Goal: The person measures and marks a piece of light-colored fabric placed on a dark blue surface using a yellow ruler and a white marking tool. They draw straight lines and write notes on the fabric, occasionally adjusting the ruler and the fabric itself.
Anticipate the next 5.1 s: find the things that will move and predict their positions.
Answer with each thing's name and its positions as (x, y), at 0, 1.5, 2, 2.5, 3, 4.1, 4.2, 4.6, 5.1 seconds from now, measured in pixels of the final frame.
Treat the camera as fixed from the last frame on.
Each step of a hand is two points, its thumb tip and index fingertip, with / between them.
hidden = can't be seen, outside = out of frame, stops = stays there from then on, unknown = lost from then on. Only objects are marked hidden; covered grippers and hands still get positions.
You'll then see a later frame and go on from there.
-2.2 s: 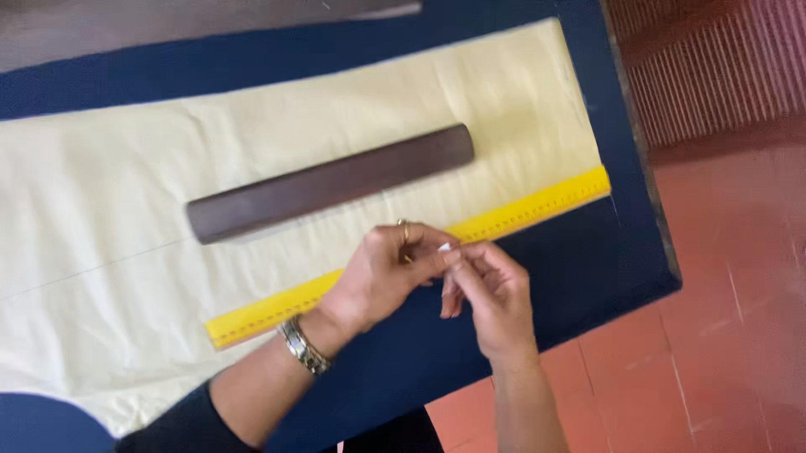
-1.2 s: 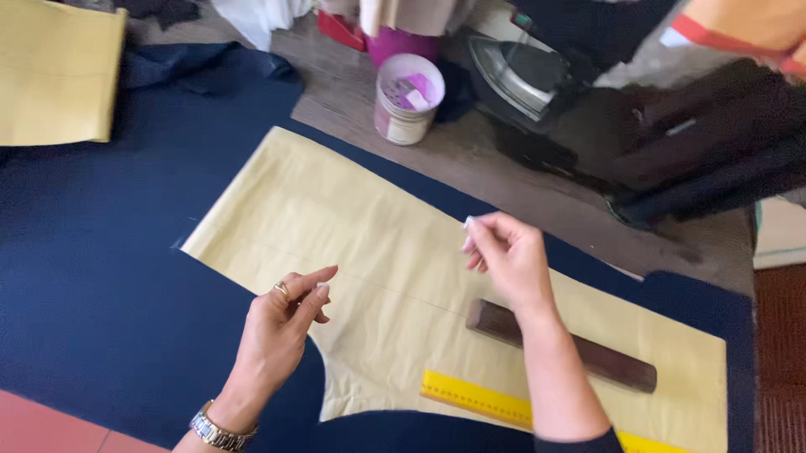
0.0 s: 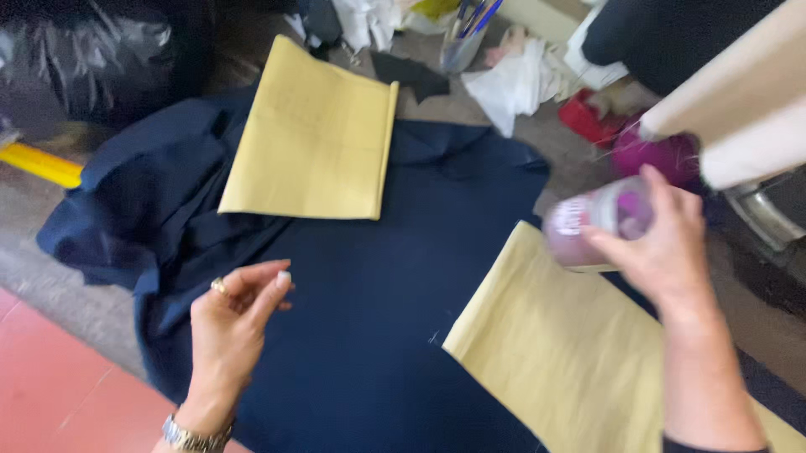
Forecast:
small white tailor's chalk: (285, 276) (189, 235) (211, 248) (209, 248) (206, 252) (199, 260) (206, 262) (215, 265) (205, 263)
round container with perforated top: (600, 226) (225, 254) (165, 231) stops
metal razor blade: hidden hidden (209, 232) (207, 261) (203, 272) (210, 271) (205, 273) (209, 278) (213, 278)
left hand: (286, 282)/(285, 268) (191, 237)/(202, 227) (207, 248)/(220, 241) (204, 246)/(218, 241) (202, 251)/(217, 246) (200, 261)/(218, 254) (205, 260)/(221, 254) (210, 263)/(224, 257) (204, 261)/(221, 256)
right hand: (585, 239)/(644, 174) (240, 264)/(238, 254) (215, 237)/(221, 213) (210, 257)/(207, 268) (205, 267)/(199, 277) (216, 269)/(209, 276) (211, 271)/(206, 279) (213, 279)/(208, 286) (223, 275)/(217, 281)

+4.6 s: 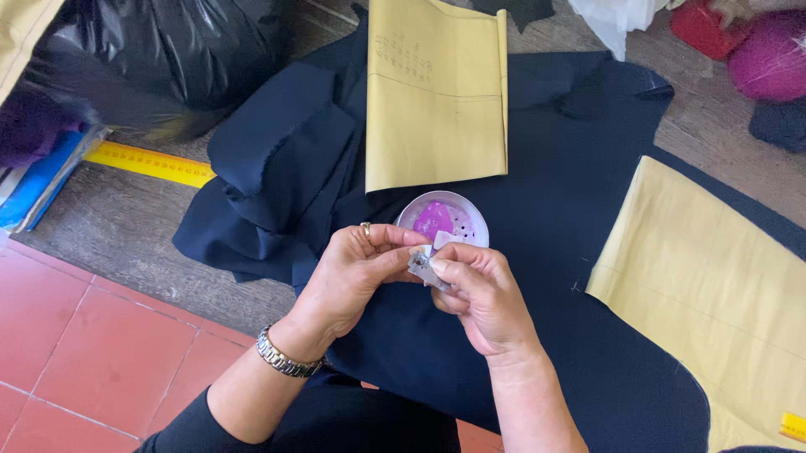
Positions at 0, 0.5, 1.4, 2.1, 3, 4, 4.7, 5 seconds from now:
metal razor blade: (427, 267) (430, 266) (440, 267) (433, 269) (440, 237) (440, 237) (432, 247) (434, 245)
right hand: (432, 267)/(428, 275) (440, 261)/(434, 268) (446, 262)/(441, 270) (444, 263)/(436, 269) (440, 248)/(447, 238) (440, 249)/(446, 240) (436, 256)/(439, 249) (437, 254)/(440, 248)

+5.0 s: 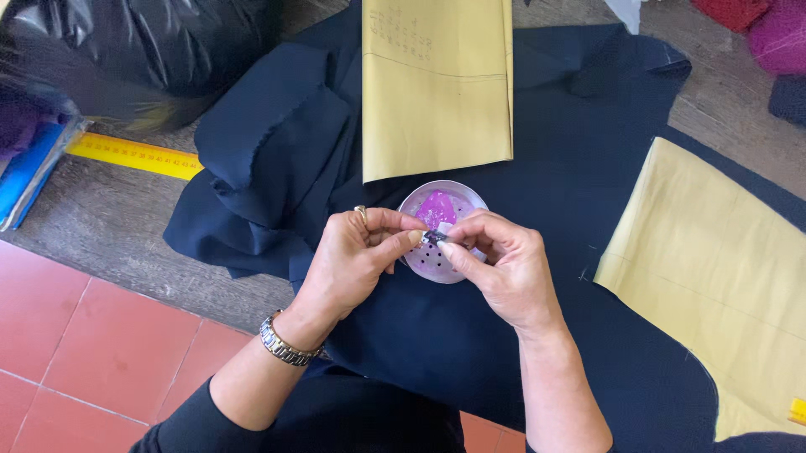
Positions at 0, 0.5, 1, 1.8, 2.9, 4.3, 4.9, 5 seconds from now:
small white tailor's chalk: (423, 237) (425, 235) (432, 240) (435, 236) (435, 243) stops
metal razor blade: (437, 238) (439, 244) (474, 223) (433, 259) (435, 261) (441, 259) stops
left hand: (418, 236)/(419, 226) (420, 237)/(420, 226) (428, 244)/(433, 230) (431, 237)/(434, 227) (431, 244)/(436, 234) stops
right hand: (440, 247)/(443, 241) (443, 253)/(446, 246) (473, 234)/(466, 230) (442, 257)/(435, 268) (447, 259)/(441, 268) (450, 255)/(444, 265) stops

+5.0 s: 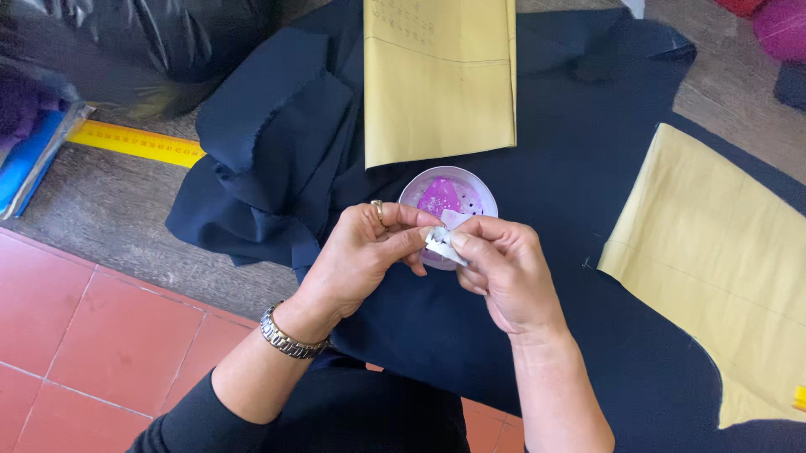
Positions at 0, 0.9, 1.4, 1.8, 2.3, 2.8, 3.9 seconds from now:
small white tailor's chalk: (437, 233) (431, 222) (430, 221) (429, 222) (430, 221) (430, 218) outside
metal razor blade: (443, 245) (446, 217) (443, 216) (442, 221) (445, 217) hidden hidden
left hand: (432, 234)/(436, 225) (423, 223)/(428, 214) (425, 222)/(427, 214) (423, 222)/(427, 214) (424, 221)/(426, 215) (422, 219)/(427, 210) outside
right hand: (453, 240)/(445, 251) (450, 226)/(459, 216) (449, 224)/(456, 217) (446, 227)/(453, 222) (452, 222)/(460, 218) (448, 235)/(450, 230) outside

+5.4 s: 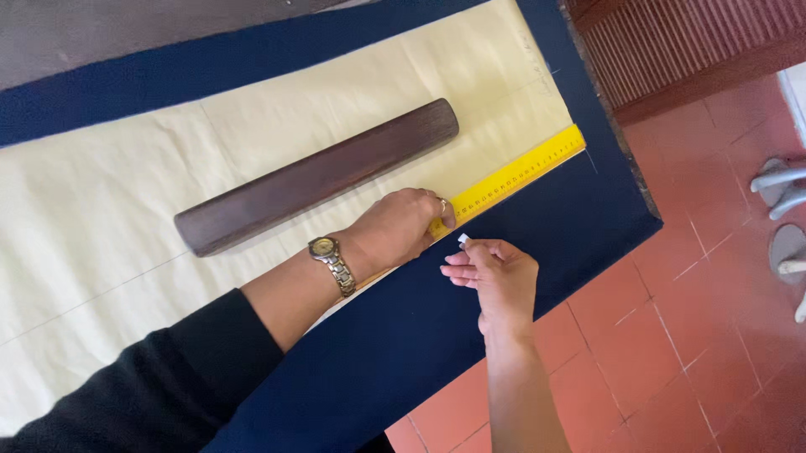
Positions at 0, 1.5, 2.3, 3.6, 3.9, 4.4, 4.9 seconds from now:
small white tailor's chalk: (463, 239) (472, 223) (465, 227) (459, 235) (455, 236) (446, 239) (453, 234)
right hand: (466, 243)/(463, 247) (474, 226)/(476, 231) (467, 227)/(470, 233) (460, 238)/(459, 243) (456, 239)/(455, 244) (446, 242)/(450, 251) (453, 237)/(459, 247)

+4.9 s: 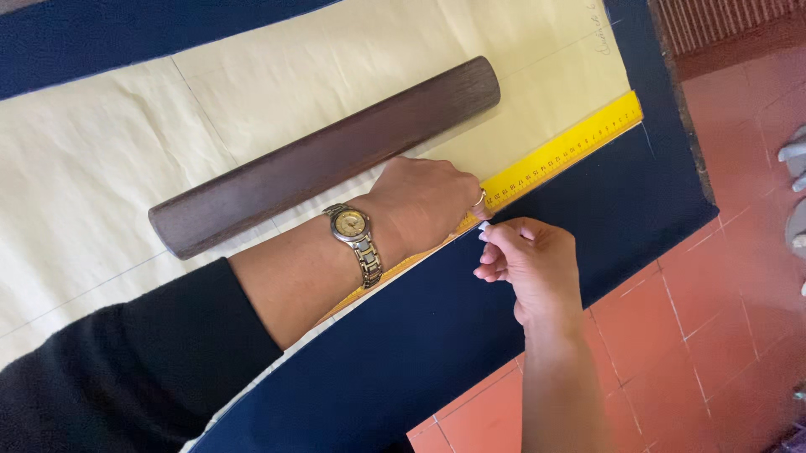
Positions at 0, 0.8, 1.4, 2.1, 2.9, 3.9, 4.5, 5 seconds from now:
small white tailor's chalk: (484, 226) (482, 226) (473, 232) (441, 255) (457, 244) (437, 257) (518, 238) (559, 158)
yellow ruler: (479, 205) (479, 205) (479, 205) (479, 205) (479, 205) (479, 205) (459, 227) (448, 233)
left hand: (457, 219)/(462, 222) (449, 223)/(460, 222) (453, 219)/(457, 221) (453, 215)/(454, 229) (415, 237)/(419, 246) (413, 244)/(420, 241) (371, 265)/(377, 253) (299, 336)/(271, 300)
right hand: (483, 230)/(490, 242) (480, 228)/(488, 241) (475, 234)/(480, 247) (441, 260)/(445, 269) (455, 249)/(462, 262) (435, 263)/(441, 274) (518, 251)/(512, 251) (562, 165)/(562, 165)

